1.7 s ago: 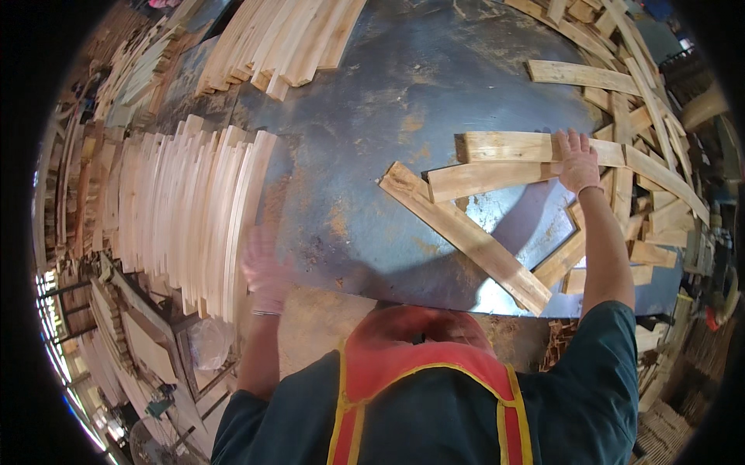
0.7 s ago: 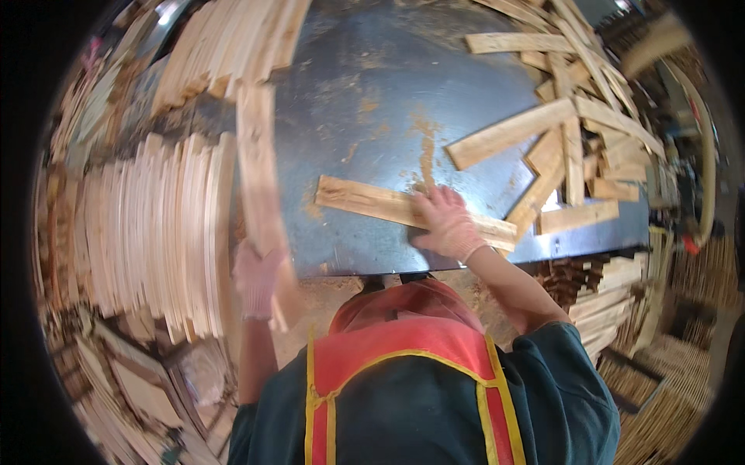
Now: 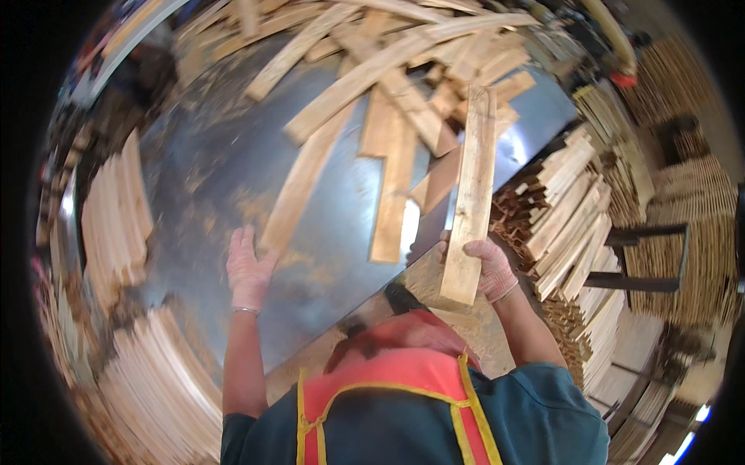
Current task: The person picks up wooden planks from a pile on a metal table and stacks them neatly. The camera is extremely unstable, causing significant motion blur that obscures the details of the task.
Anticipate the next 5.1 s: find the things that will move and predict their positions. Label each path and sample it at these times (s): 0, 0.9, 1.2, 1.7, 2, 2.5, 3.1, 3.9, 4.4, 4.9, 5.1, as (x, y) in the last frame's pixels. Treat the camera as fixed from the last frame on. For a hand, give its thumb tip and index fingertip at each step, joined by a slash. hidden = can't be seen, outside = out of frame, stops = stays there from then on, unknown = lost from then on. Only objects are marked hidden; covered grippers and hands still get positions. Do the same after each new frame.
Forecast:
wooden plank with dark knots: (471, 194) (569, 193) hidden hidden hidden hidden hidden hidden hidden hidden hidden
pale wooden plank: (305, 180) (346, 157) (322, 233) (203, 360) (199, 365) (199, 365) (199, 365) hidden hidden hidden hidden
long pale wooden plank: (355, 84) (355, 84) (355, 84) (355, 84) (355, 84) (355, 84) (181, 262) (182, 363) (182, 363) hidden hidden
pale wooden plank: hidden (368, 81) (368, 81) (368, 81) (368, 81) (366, 101) (295, 231) (207, 361) (202, 367) stops
pale wooden plank: hidden hidden hidden hidden hidden hidden (325, 91) (307, 121) (301, 212) (262, 256) (231, 306)
short wooden plank: hidden (506, 37) (506, 37) (506, 37) (418, 68) (378, 122) stops
long wooden plank: hidden hidden hidden hidden hidden hidden (326, 40) (326, 40) (326, 40) (347, 61) (353, 63)
left hand: (273, 255)/(244, 227) (332, 224)/(319, 203) (315, 317)/(308, 299) (230, 398)/(206, 393) (267, 335)/(238, 322) (259, 247)/(234, 224) (256, 336)/(259, 334) (235, 370)/(204, 365) (283, 259)/(254, 230) (286, 323)/(279, 308) (262, 368)/(246, 358)
right hand: (469, 247)/(448, 231) (556, 187)/(562, 188) (465, 198)/(468, 177) (405, 183)/(409, 163) (409, 122)/(391, 98) (365, 69)/(372, 45) (269, 225)/(271, 206) (323, 129)/(305, 111) (410, 78)/(419, 60) (425, 130)/(439, 104) (420, 144)/(432, 117)

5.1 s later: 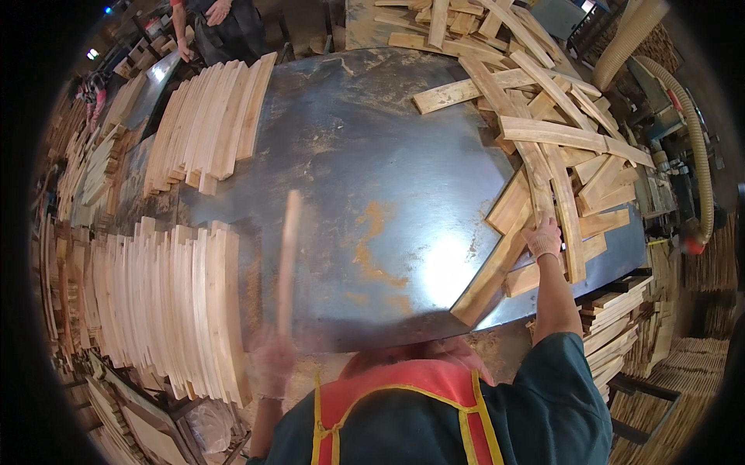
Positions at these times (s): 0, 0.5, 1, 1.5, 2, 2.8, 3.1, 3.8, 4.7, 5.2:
pale wooden plank: (287, 273) (237, 308) (237, 308) (237, 308) hidden hidden hidden hidden hidden hidden
long wooden plank: (519, 137) (499, 181) (418, 218) (286, 271) (257, 259) (242, 308) (242, 308) (242, 308) hidden hidden
pale wooden plank: (554, 133) (554, 133) (430, 160) (349, 246) (234, 316) (234, 316) hidden hidden hidden hidden
tan wooden plank: hidden (431, 138) (431, 138) (431, 138) (431, 138) (387, 137) (342, 138) (301, 264) (242, 303) hidden
pale wooden plank: hidden hidden (428, 182) (428, 182) (428, 182) (500, 131) (452, 138) (348, 255) (252, 297) (243, 303)
pale wooden plank: hidden hidden hidden hidden hidden (496, 155) (474, 154) (328, 202) (355, 230) (255, 315)
pale wooden plank: hidden hidden hidden hidden hidden (608, 142) (608, 142) (608, 142) (608, 142) (462, 144)
left hand: (284, 344)/(273, 326) (321, 310)/(297, 277) (401, 295)/(387, 258) (294, 336)/(295, 309) (269, 319)/(265, 283) (395, 211)/(372, 180) (336, 195)/(304, 179) (319, 319)/(326, 305) (279, 329)/(251, 315) (405, 315)/(389, 284)
right hand: (526, 232)/(545, 214) (481, 257)/(484, 238) (448, 172)/(436, 140) (357, 253)/(364, 241) (291, 306)/(282, 303) (490, 134)/(493, 102) (486, 167)/(472, 130) (353, 226)/(353, 224) (384, 252)/(376, 245) (458, 134)/(456, 109)

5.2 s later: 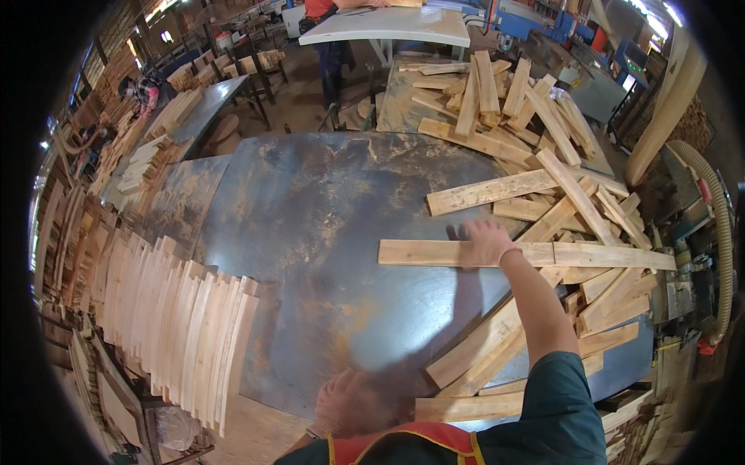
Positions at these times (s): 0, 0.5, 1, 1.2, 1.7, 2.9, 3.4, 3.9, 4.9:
pale wooden plank: (466, 252) (378, 345) (239, 347) (242, 352) (242, 352) hidden hidden hidden hidden
tan wooden plank: (475, 407) (475, 407) (490, 405) (478, 399) (386, 348) (237, 371) hidden hidden hidden
long pale wooden plank: hidden (473, 304) (473, 304) (473, 304) (473, 304) (269, 332) (291, 340) (285, 347) (250, 362)
pale wooden plank: hidden hidden (603, 292) (603, 292) (535, 254) (238, 356) (238, 355) (238, 363) (238, 363)
pale wooden plank: hidden hidden hidden hidden hidden (499, 304) (455, 270) (365, 338) (256, 378)
wide pale wooden plank: (483, 337) (483, 337) (483, 337) (483, 337) (483, 337) (483, 337) (483, 337) (483, 337) (455, 363)
left hand: (369, 404)/(360, 375) (333, 386)/(325, 352) (247, 379)/(233, 351) (322, 386)/(314, 352) (367, 389)/(362, 357) (307, 378)/(285, 341) (250, 384)/(233, 361) (296, 404)/(282, 378) (368, 413)/(362, 374)
right hand: (464, 241)/(467, 214) (383, 367)/(374, 341) (529, 387)/(532, 389) (504, 383)/(513, 378) (538, 260)/(539, 231) (267, 359)/(283, 327) (478, 282)/(476, 244) (393, 316)/(392, 303) (421, 390)/(402, 363)

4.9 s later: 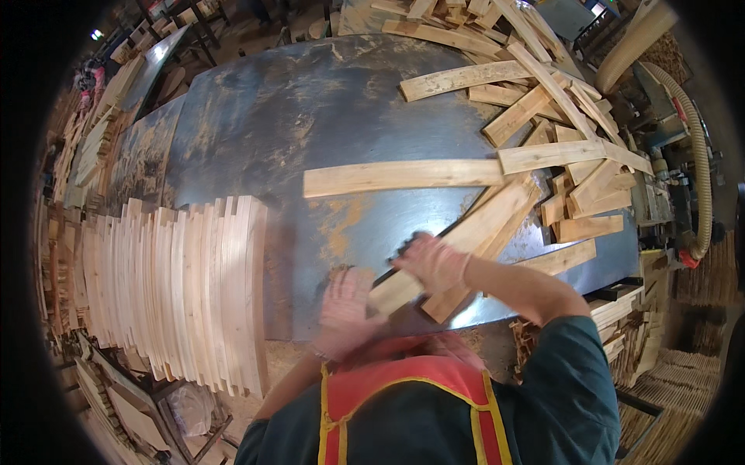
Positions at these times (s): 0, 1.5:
long pale wooden plank: (403, 176) (259, 301)
wide pale wooden plank: (458, 244) (476, 194)
left hand: (378, 318)/(363, 273) (306, 302)/(275, 270)
right hand: (427, 282)/(401, 255) (453, 225)/(435, 208)

